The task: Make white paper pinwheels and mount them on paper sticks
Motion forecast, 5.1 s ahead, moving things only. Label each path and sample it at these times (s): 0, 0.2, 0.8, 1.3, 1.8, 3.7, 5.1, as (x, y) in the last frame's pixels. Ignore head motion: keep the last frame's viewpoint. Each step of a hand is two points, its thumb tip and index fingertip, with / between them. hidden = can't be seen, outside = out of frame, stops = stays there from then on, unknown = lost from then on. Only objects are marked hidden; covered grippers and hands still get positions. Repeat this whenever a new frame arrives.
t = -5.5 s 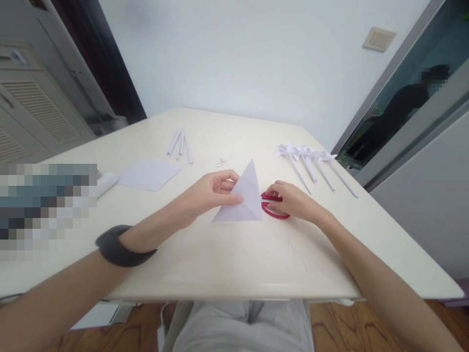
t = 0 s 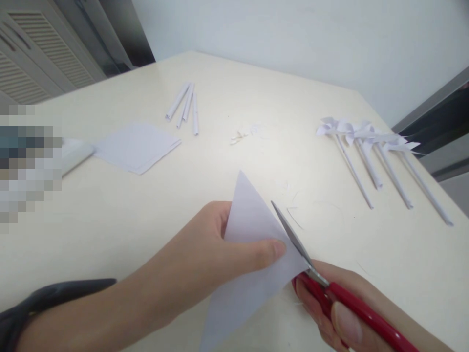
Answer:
creased white paper square: (248, 259) (248, 259) (250, 257) (258, 245) (256, 245) (266, 280) (279, 320)
red-handled scissors: (322, 284) (322, 284) (323, 283) (326, 283) (326, 283) hidden (336, 280)
left hand: (289, 243)/(288, 241) (293, 246)/(289, 245) (290, 244)/(289, 241) (284, 247)/(292, 230) (284, 230)/(287, 224) (297, 278)/(311, 274) (296, 267)/(289, 268)
right hand: (314, 320)/(324, 335) (325, 322)/(326, 332) (329, 316)/(324, 337) (317, 302)/(320, 327) (309, 317)/(333, 339) unknown

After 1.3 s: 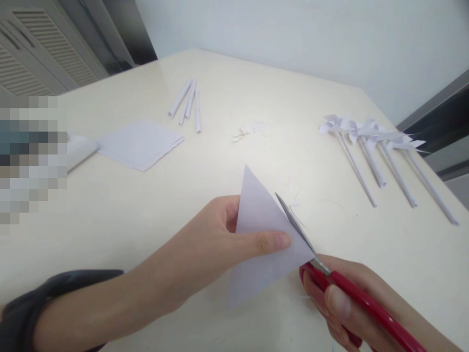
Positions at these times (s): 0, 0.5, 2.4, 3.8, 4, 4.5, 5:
creased white paper square: (262, 240) (260, 240) (270, 273) (283, 313) stops
red-handled scissors: (330, 278) (330, 278) hidden (339, 275) stops
left hand: (288, 242)/(296, 225) (289, 225)/(291, 220) (301, 272)/(315, 268) (299, 261)/(293, 262) (296, 256)/(292, 257) (296, 238)/(296, 261) (301, 255)/(291, 264)
right hand: (321, 295)/(323, 321) (314, 310)/(336, 332) unknown

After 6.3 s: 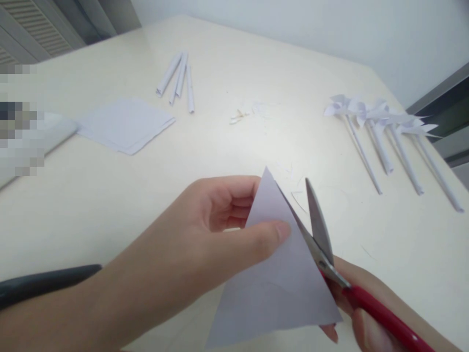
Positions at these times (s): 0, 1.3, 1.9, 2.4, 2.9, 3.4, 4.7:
creased white paper square: (273, 279) (268, 278) (268, 278) (283, 300) (278, 303) (281, 301) (303, 215)
red-handled scissors: (342, 286) (326, 280) (328, 280) (342, 263) (335, 272) (338, 271) (391, 210)
left hand: (295, 230)/(329, 225) (292, 228)/(310, 231) (290, 234)/(306, 244) (302, 264)/(311, 277) (300, 243)/(295, 254) (296, 230)/(303, 251) (286, 244)/(286, 183)
right hand: (332, 289)/(310, 310) (322, 300)/(324, 343) (312, 297)/(335, 337) (295, 316)/(327, 298) (297, 309)/(321, 304) (296, 306)/(320, 302) (341, 214)/(349, 213)

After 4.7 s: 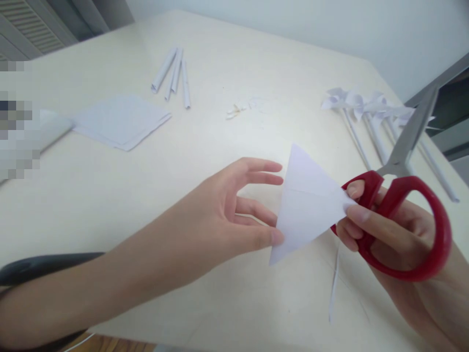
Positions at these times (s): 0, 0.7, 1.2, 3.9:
creased white paper square: (304, 203) (289, 179) (269, 202) (189, 174)
red-handled scissors: (392, 194) (376, 204) (359, 222) hidden
left hand: (288, 231)/(286, 173) (289, 235)/(303, 202) (296, 269)/(318, 236) (276, 218)/(279, 239)
right hand: (342, 201)/(350, 200) (339, 227)/(337, 210) (298, 261)/(313, 239) unknown

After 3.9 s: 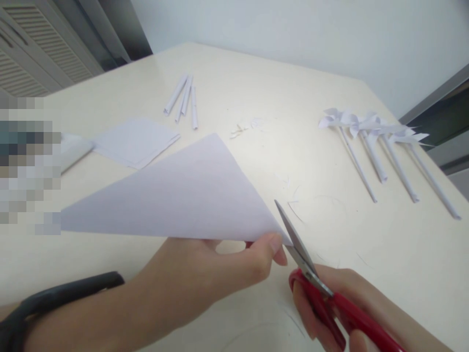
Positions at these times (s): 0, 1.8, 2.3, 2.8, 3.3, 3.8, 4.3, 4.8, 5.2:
creased white paper square: (194, 198) (192, 199) (222, 215) (248, 223) (251, 214) (273, 254) (286, 245) (293, 249) (290, 245)
red-handled scissors: hidden (318, 290) (344, 265) (344, 269) (355, 259) (357, 252) (371, 249) (364, 252) (344, 258)
left hand: (270, 237)/(272, 259) (271, 238)/(258, 267) (292, 268)/(294, 289) (299, 266)/(289, 260) (291, 236)/(270, 252) (305, 301)/(302, 255) (302, 260)/(316, 234) (301, 259)/(298, 199) (322, 323)/(297, 201)

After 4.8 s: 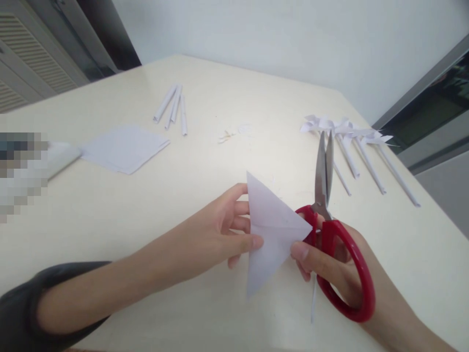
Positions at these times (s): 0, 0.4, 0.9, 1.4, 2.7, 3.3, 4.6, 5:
creased white paper square: (270, 233) (267, 229) (285, 241) (261, 206) (275, 239) (281, 245) (295, 235) (293, 238)
red-handled scissors: (327, 230) (311, 236) (309, 199) (303, 200) (265, 202) stops
left hand: (275, 238)/(276, 191) (291, 286)/(275, 194) (293, 303)/(288, 207) (268, 249)/(283, 200) (270, 231)/(286, 225) (288, 239)/(277, 216) (92, 137)/(62, 140) (164, 133)/(175, 138)
right hand: (286, 243)/(292, 241) (279, 260)/(285, 248) (306, 212)/(306, 200) (307, 209)/(307, 196) (304, 222)/(298, 205) (293, 242)/(290, 241) (308, 224)/(303, 232) (308, 226)/(302, 232)

